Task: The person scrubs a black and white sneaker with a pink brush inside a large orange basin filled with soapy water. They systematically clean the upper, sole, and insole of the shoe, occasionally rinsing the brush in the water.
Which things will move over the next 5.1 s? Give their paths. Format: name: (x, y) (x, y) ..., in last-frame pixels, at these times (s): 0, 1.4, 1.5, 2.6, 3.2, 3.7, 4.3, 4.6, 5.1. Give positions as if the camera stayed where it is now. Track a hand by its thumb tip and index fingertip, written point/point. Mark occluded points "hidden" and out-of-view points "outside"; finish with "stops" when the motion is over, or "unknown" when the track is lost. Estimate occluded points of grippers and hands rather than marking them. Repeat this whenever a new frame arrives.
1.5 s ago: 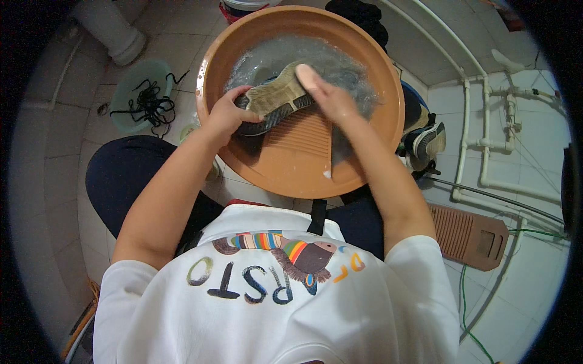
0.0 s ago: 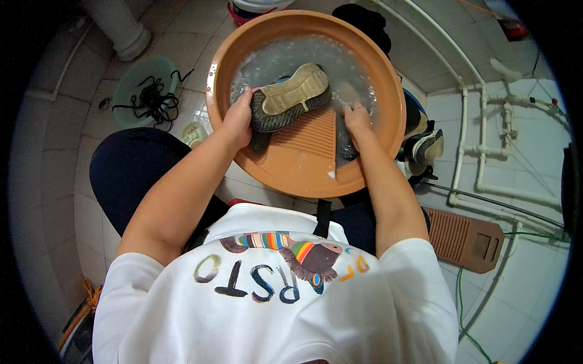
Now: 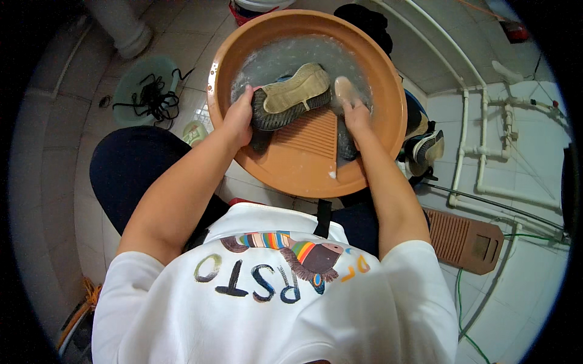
black and white sneaker: (290, 97) (292, 90) (286, 94) (286, 93) (287, 93) (288, 94) (286, 85) stops
pink scrubbing brush: (347, 96) (270, 94) (280, 80) (299, 109) (318, 100) (330, 100) (272, 112) (279, 124) (346, 98)
left hand: (250, 87)/(271, 89) (248, 88)/(274, 86) (250, 87)/(275, 86) (262, 84)/(276, 92) (262, 85)/(273, 93) (259, 87)/(275, 91) (260, 89)/(270, 89) (263, 88)/(271, 84) (260, 80)/(271, 87)
right hand: (344, 99)/(353, 100) (276, 104)/(281, 81) (280, 87)/(288, 70) (305, 119)/(300, 98) (320, 108)/(322, 90) (328, 108)/(335, 91) (275, 129)/(274, 103) (279, 135)/(278, 110) (343, 104)/(351, 94)

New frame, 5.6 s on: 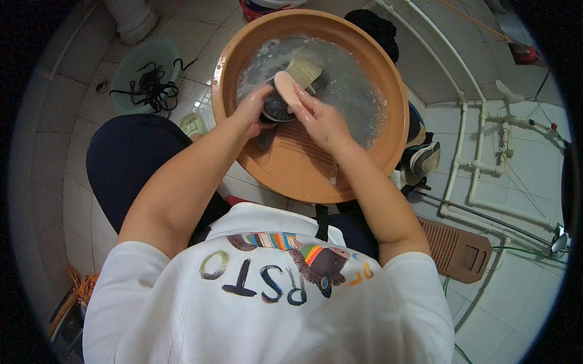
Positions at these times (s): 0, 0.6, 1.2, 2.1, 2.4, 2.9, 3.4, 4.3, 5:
black and white sneaker: (293, 84) (305, 106) (298, 108) (301, 105) (298, 100) (295, 97) (293, 101) (308, 102) (309, 96)
pink scrubbing brush: (291, 95) (342, 87) (307, 91) (359, 109) (288, 105) (286, 101) (323, 85) (342, 91) (344, 100)
left hand: (276, 88)/(280, 86) (278, 108)/(285, 100) (271, 101)/(277, 101) (274, 85)/(278, 97) (267, 83)/(273, 94) (261, 89)/(272, 97) (276, 88)/(278, 96) (286, 109)/(288, 95) (296, 109)/(287, 88)
right hand: (297, 105)/(300, 91) (339, 93)/(344, 83) (320, 88)/(323, 91) (350, 106)/(353, 107) (292, 116)/(297, 100) (287, 112)/(291, 100) (321, 92)/(328, 89) (340, 96)/(345, 95) (337, 91)/(339, 93)

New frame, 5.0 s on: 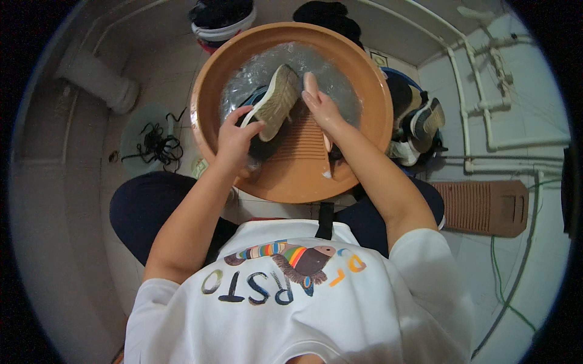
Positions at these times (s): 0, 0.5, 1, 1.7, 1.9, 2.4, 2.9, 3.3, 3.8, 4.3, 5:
black and white sneaker: (272, 107) (294, 94) (300, 71) (290, 60) (278, 46) (278, 52) (287, 72) (282, 68) (283, 80) (287, 87) (299, 79)
pink scrubbing brush: (314, 96) (320, 82) (319, 60) (332, 43) (330, 32) (322, 51) (327, 73) (330, 62) (332, 82) (328, 88) (337, 80)
left hand: (264, 124)/(254, 109) (297, 138)/(294, 110) (273, 124)/(260, 120) (275, 90)/(280, 94) (263, 80)/(289, 94) (249, 72)/(287, 71) (274, 85)/(293, 101) (293, 72)/(293, 65) (270, 78)/(282, 71) (284, 77)/(284, 75) (292, 99)/(296, 104)
right hand: (301, 91)/(310, 91) (299, 90)/(319, 69) (323, 89)/(316, 53) (309, 78)/(336, 33) (303, 75)/(337, 21) (281, 91)/(336, 39) (288, 106)/(339, 61) (320, 83)/(351, 45) (318, 80)/(303, 87) (311, 90)/(311, 96) (311, 94)/(311, 86)

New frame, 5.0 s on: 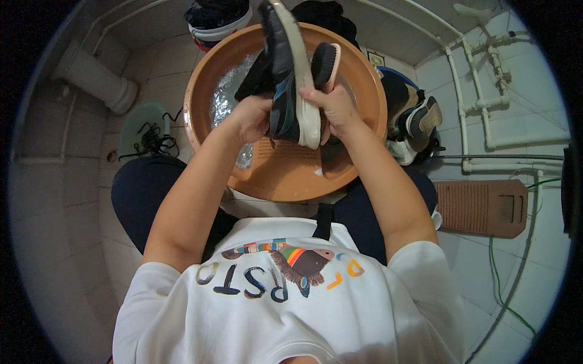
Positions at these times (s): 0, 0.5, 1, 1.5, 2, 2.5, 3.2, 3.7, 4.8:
black and white sneaker: (290, 77) (274, 80) (277, 86) (337, 72) (338, 65) (298, 74) (287, 82) (330, 69) (399, 94)
pink scrubbing brush: (328, 77) (319, 79) (319, 85) (373, 69) (380, 66) (341, 66) (333, 96) (356, 98) (410, 85)
houndstooth insole: hidden hidden hidden (271, 102) (283, 140) (282, 144) (282, 144) (282, 144) (284, 132)
left hand: (283, 97)/(287, 103) (279, 113)/(280, 118) (281, 102)/(285, 100) (261, 115)/(250, 111) (285, 109)/(275, 113) (269, 98)/(283, 99) (271, 99)/(277, 103) (296, 90)/(292, 90) (280, 168)/(282, 146)
right hand: (302, 91)/(302, 84) (293, 103)/(297, 76) (293, 104)/(298, 82) (345, 77)/(367, 63) (356, 62)/(348, 64) (326, 69)/(311, 74) (331, 71)/(292, 79) (351, 84)/(324, 82) (390, 87)/(416, 92)

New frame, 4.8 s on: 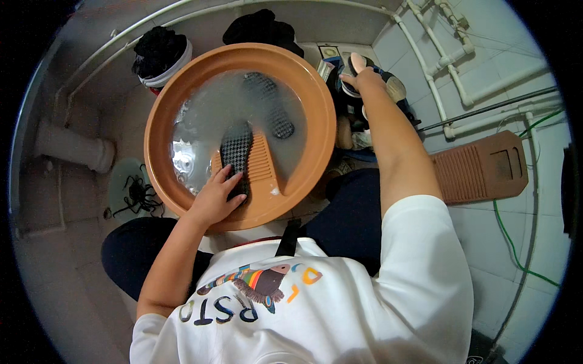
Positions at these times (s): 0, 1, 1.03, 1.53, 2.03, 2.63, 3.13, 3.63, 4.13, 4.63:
black and white sneaker: (351, 80) (329, 68) stops
pink scrubbing brush: (360, 67) (253, 128) (250, 141) (236, 144) (262, 107) (247, 124) (267, 107) (282, 120) (289, 110) (245, 154)
houndstooth insole: (236, 159) (243, 176) (241, 179) (243, 180) (244, 173) (246, 173) (243, 170) (244, 182) (232, 163) (243, 171)
left hand: (242, 196)/(239, 173) (254, 196)/(229, 164) (253, 196)/(225, 164) (255, 197)/(220, 165) (254, 196)/(221, 164) (255, 193)/(219, 162) (252, 190)/(226, 159) (227, 162)/(245, 147) (223, 166)/(216, 162) (250, 202)/(247, 180)
right hand: (338, 77)/(369, 72) (253, 134)/(254, 120) (251, 146)/(250, 133) (239, 151)/(236, 138) (262, 112)/(267, 102) (249, 137)/(247, 125) (263, 115)/(266, 101) (276, 125)/(280, 109) (283, 114)/(287, 97) (252, 156)/(249, 144)

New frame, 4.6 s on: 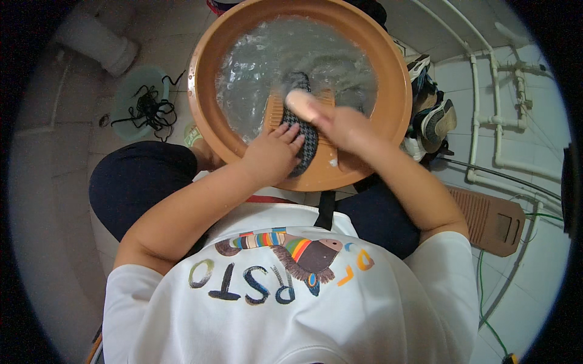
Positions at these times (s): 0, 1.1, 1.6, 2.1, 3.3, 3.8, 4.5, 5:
pink scrubbing brush: (308, 109) (340, 88) (309, 122) (300, 109) (302, 89) (357, 121) (366, 83) (358, 98)
houndstooth insole: (300, 126) (306, 128) (305, 131) (305, 129) (305, 127) (304, 101) (258, 89) (271, 84)
left hand: (294, 160)/(300, 136) (296, 164)/(310, 145) (298, 163)/(310, 145) (297, 167)/(308, 151) (303, 164)/(293, 118) (296, 125)/(294, 106) (258, 68)/(250, 70) (254, 100)/(250, 94)
right hand: (317, 114)/(315, 101) (344, 101)/(343, 88) (315, 128)/(310, 112) (306, 114)/(302, 101) (310, 102)/(310, 90) (344, 101)/(356, 95) (351, 81)/(353, 72) (352, 106)/(357, 99)

